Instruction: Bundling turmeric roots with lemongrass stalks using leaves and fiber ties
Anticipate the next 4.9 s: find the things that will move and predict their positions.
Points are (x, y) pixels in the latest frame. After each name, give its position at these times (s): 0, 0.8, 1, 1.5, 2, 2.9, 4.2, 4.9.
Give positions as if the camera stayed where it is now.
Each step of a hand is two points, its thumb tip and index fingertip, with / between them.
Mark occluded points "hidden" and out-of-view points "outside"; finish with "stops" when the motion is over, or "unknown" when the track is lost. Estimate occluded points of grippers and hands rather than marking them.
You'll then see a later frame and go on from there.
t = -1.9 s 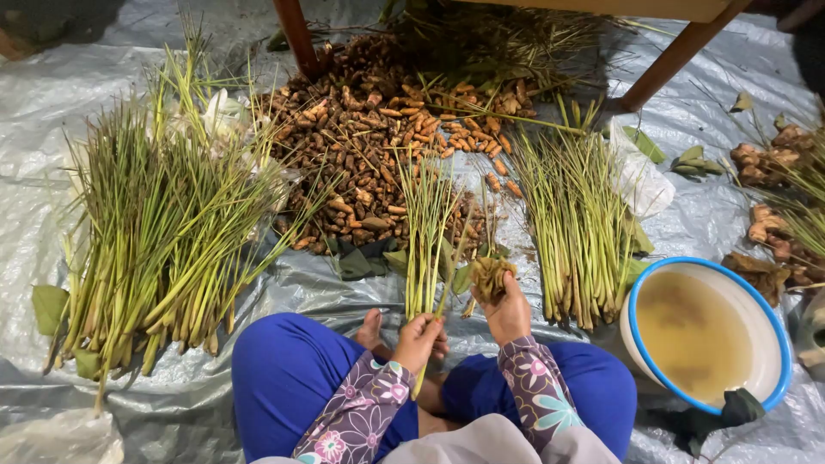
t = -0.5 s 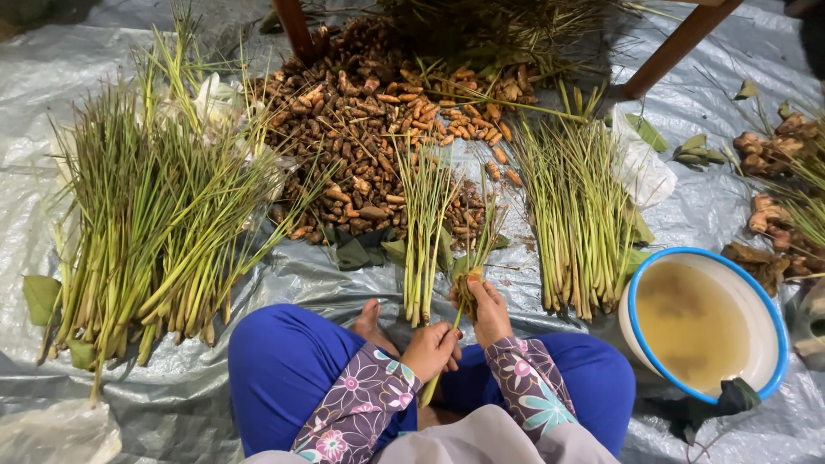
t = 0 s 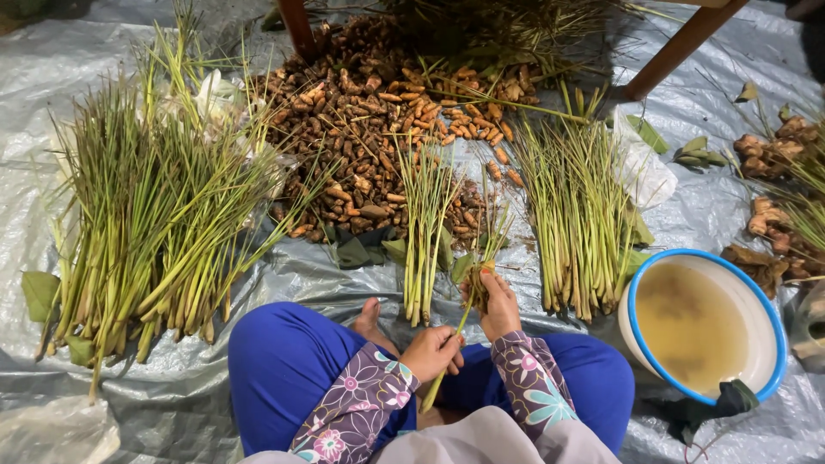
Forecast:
crumpled yellow-brown wiping rag: (476, 284) (469, 284) (474, 281) (484, 275) (491, 264) (503, 252) (447, 298) (472, 284)
green lemongrass stalk: (463, 318) (449, 329) (448, 326) (449, 320) (448, 318) (441, 319) (431, 321) (439, 319)
left hand: (462, 338)/(461, 351) (455, 322)/(462, 321) (452, 324)/(461, 325) (447, 325)/(454, 330) (446, 327)/(448, 336) (441, 319)/(441, 335) (440, 312)/(444, 300) (448, 317)/(446, 305)
right hand: (483, 272)/(475, 273) (471, 275)/(470, 273) (477, 270)/(476, 270) (487, 265)/(486, 267) (497, 255)/(493, 254) (507, 242)/(503, 238) (447, 301)/(439, 295) (471, 280)/(469, 280)

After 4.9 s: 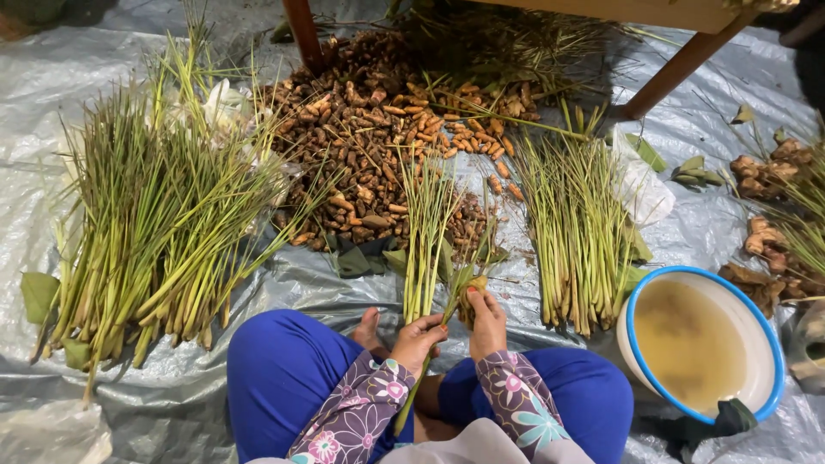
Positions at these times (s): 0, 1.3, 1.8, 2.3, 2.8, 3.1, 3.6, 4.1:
crumpled yellow-brown wiping rag: (472, 296) (506, 269) (516, 266) (444, 310) (449, 308) (454, 304) (473, 291) (487, 273)
left hand: (447, 329)/(445, 316) (448, 331)/(445, 322) (438, 324)/(434, 315) (430, 312)/(430, 309) (439, 322)/(441, 320) (443, 322)/(445, 323) (446, 335)/(448, 337) (447, 343)/(445, 346)
right hand: (470, 292)/(469, 292) (507, 260)/(510, 261) (527, 259)/(526, 257) (439, 308)/(432, 302) (445, 301)/(443, 299) (456, 292)/(454, 292) (477, 278)/(470, 274) (494, 262)/(487, 258)

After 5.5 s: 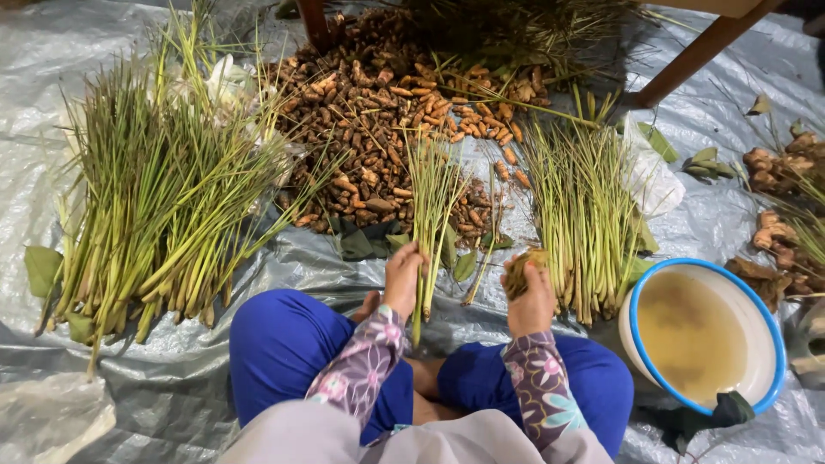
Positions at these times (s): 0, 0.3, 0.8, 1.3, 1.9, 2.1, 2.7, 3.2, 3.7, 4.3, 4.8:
crumpled yellow-brown wiping rag: (521, 272) (499, 293) (483, 291) (575, 288) (567, 289) (560, 291) (474, 297) (490, 291) (466, 296) (478, 289) (461, 292)
green lemongrass stalk: (421, 258) (419, 239) (422, 238) hidden hidden hidden hidden hidden hidden hidden hidden
thin lemongrass stalk with brownish base: hidden hidden hidden hidden hidden (553, 228) (475, 240) (465, 238) (485, 253) (488, 259) (471, 251)
left hand: (424, 256)/(428, 246) (421, 243)/(414, 231) (416, 241)/(407, 228) (443, 278)/(443, 270) (442, 292)/(443, 284) (446, 292)/(448, 286) (466, 314)/(468, 305) (458, 300)/(459, 291) (461, 312)/(463, 300) (456, 320)/(459, 313) (461, 313)/(463, 300)
right hand: (531, 264)/(533, 260) (504, 285)/(505, 278) (482, 285)/(483, 279) (566, 287)/(571, 288) (554, 292)/(561, 295) (547, 293)/(549, 293) (468, 295)/(466, 287) (507, 286)/(494, 274) (476, 289)/(472, 283) (489, 279)/(477, 273) (454, 302)/(451, 292)

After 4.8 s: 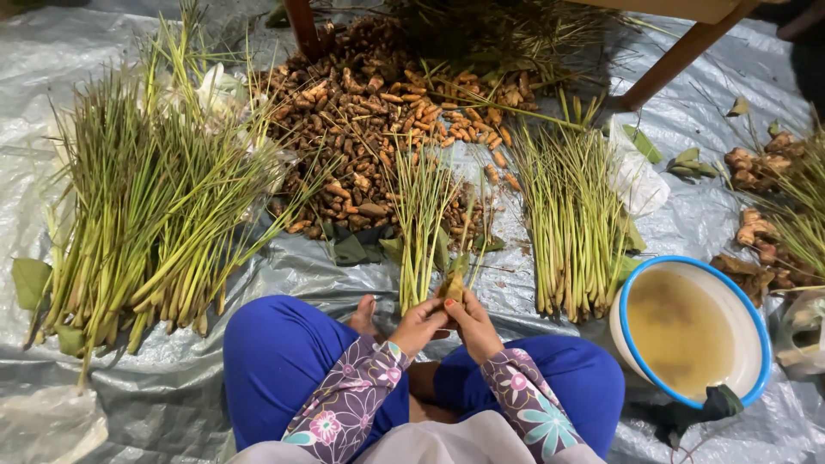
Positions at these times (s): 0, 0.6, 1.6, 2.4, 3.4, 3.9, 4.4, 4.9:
crumpled yellow-brown wiping rag: (452, 291) (461, 301) (458, 300) (471, 306) (454, 344) (445, 333) (413, 305) (399, 279)
thin lemongrass stalk with brownish base: (462, 251) (478, 244) (470, 247) (477, 285) (455, 356) (447, 346) (415, 308) (403, 290)
left hand: (453, 313)/(455, 300) (456, 323)/(459, 312) (454, 324)/(455, 320) (457, 374)/(458, 368) (449, 406)/(448, 411) (444, 379)/(449, 372) (424, 341)/(424, 337) (408, 324)/(406, 325)
right hand: (445, 301)/(443, 291) (461, 291)/(454, 292) (454, 298)/(450, 294) (469, 301)/(463, 303) (453, 342)/(441, 340) (445, 331)/(435, 330) (406, 304)/(405, 291) (399, 277)/(391, 277)

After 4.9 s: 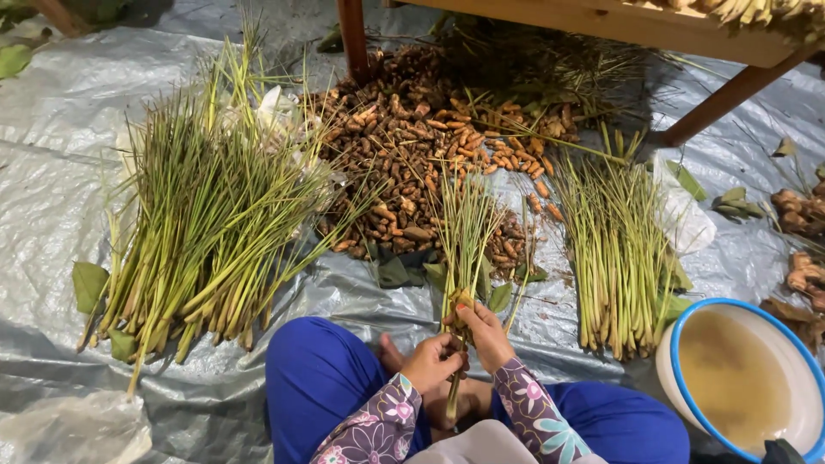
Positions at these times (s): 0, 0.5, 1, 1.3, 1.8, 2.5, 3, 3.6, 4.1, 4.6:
crumpled yellow-brown wiping rag: (459, 309) (466, 283) (475, 293) (453, 315) (459, 304) (472, 287) (464, 299) (465, 296) (474, 284) (478, 279)
thin lemongrass stalk with brownish base: (460, 320) (466, 316) (459, 303) (456, 305) (459, 311) (465, 325) stops
left hand: (465, 354)/(463, 355) (470, 357)/(465, 358) (455, 339)/(456, 337) (456, 341)/(458, 339) (456, 348)/(458, 349) (463, 366)/(458, 367) (461, 341)/(465, 342) (460, 344)/(462, 348) (460, 349)/(460, 354) (462, 350)/(461, 357)
right hand: (460, 308)/(450, 306) (468, 275)/(460, 269) (487, 287)/(471, 284) (449, 316)/(444, 320) (457, 303)/(452, 309) (471, 286)/(463, 291) (462, 296)/(456, 300) (465, 293)/(458, 298) (471, 283)/(464, 287) (477, 277)/(469, 281)

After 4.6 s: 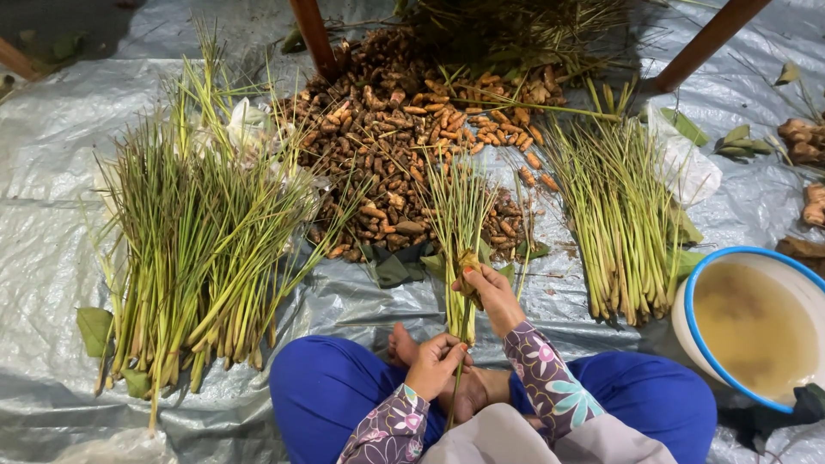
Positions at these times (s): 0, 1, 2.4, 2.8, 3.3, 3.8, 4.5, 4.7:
crumpled yellow-brown wiping rag: (469, 273) (478, 257) (498, 222) (515, 205) (501, 273) (453, 352) (476, 315) (473, 312)
thin lemongrass stalk with brownish base: (464, 324) (468, 322) (468, 320) (464, 323) (432, 316) (454, 293) (483, 277) (476, 275)
left hand: (465, 346)/(465, 352) (467, 350)/(467, 355) (463, 351)/(462, 356) (460, 349)/(461, 352) (435, 320)/(437, 323) (450, 297)/(454, 305) (451, 331)/(455, 328) (475, 352)/(475, 346)
right hand: (468, 271)/(461, 276) (479, 253)/(471, 260) (499, 220)/(491, 224) (513, 205)/(499, 206) (516, 264)/(496, 251) (450, 355)/(457, 368) (476, 311)/(472, 320) (472, 306)/(463, 314)

